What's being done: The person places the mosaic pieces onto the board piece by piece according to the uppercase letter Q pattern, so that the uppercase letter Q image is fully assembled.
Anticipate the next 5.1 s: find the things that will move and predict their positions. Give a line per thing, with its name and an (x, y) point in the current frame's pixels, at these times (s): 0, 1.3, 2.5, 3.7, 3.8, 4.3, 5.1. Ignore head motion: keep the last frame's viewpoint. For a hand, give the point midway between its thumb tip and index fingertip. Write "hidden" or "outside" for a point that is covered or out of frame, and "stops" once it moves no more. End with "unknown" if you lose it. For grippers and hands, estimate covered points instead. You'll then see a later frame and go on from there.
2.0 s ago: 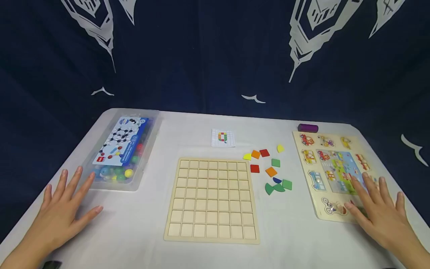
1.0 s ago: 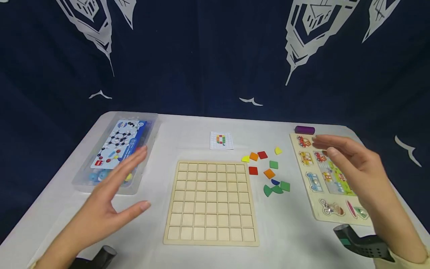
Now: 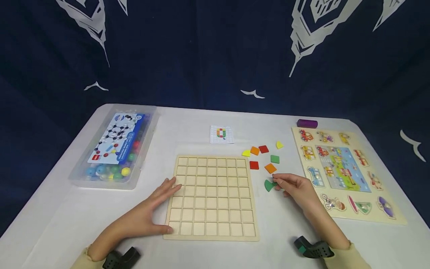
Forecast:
green quarter-circle tile: (269, 185) (266, 183) (262, 177) (223, 201) stops
right hand: (279, 178) (272, 184) (268, 177) (229, 199) (228, 199) (227, 198) (275, 173)

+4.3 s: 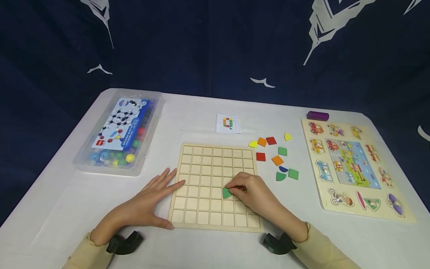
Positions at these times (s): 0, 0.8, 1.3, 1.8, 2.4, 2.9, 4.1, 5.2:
green quarter-circle tile: (280, 176) (280, 176) (280, 176) (279, 178) (277, 178) (270, 171) (207, 189) (205, 192)
right hand: (232, 190) (283, 167) (289, 173) (283, 178) (282, 179) (271, 172) (210, 185) (208, 188)

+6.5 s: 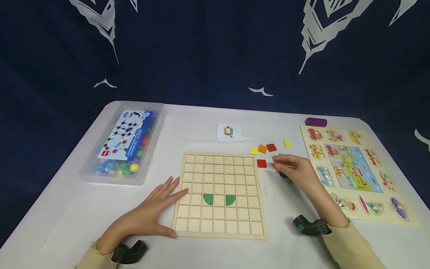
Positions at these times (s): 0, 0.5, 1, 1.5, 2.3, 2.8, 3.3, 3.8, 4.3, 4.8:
red square tile: (262, 164) (260, 163) (262, 163) (259, 161) (222, 191) (219, 199) stops
right hand: (277, 162) (265, 162) (266, 163) (265, 159) (229, 188) (226, 196) (228, 193) (279, 151) (289, 154) (286, 158)

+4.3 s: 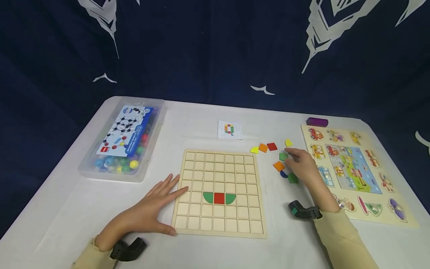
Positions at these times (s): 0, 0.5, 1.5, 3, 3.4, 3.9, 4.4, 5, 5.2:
green square tile: (284, 156) (282, 157) (262, 157) (231, 188) stops
right hand: (289, 153) (287, 157) (269, 155) (250, 175) (293, 165) (298, 175) (296, 180) (301, 179) (303, 172)

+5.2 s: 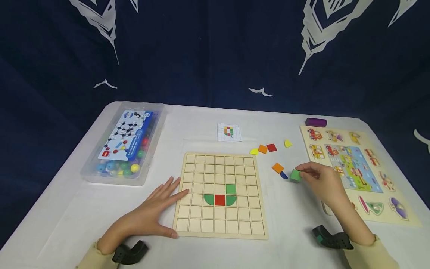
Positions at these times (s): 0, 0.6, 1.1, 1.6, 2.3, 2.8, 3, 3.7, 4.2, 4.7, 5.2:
green square tile: (296, 175) (263, 155) (233, 170) (230, 177) stops
red square tile: (271, 147) (271, 147) (271, 147) (271, 147) (271, 147) (271, 147) (271, 147) (272, 148) (274, 142) (240, 149) (221, 163)
right hand: (303, 172) (271, 154) (240, 166) (236, 174) (240, 170) (277, 137) (278, 141) (276, 148) (281, 140) (247, 148) (229, 160)

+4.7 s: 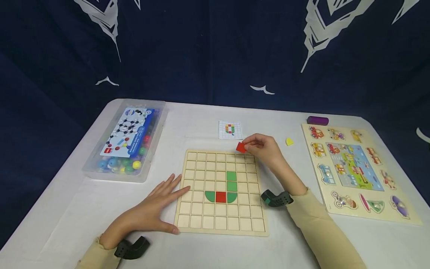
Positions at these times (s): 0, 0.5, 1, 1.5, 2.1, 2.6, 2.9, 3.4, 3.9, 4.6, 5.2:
red square tile: (242, 147) (222, 161) (221, 165) (221, 166) (221, 166) (221, 166) (221, 166) (221, 166) (221, 166) hidden hidden
orange square tile: (279, 166) (279, 166) (279, 166) (279, 166) (279, 166) (277, 165) (277, 164) (277, 164) (249, 152) (212, 168) (211, 175)
right hand: (249, 146) (230, 158) (228, 163) (232, 160) (285, 159) (284, 165) (282, 165) (284, 161) (258, 150) (219, 166) (217, 172)

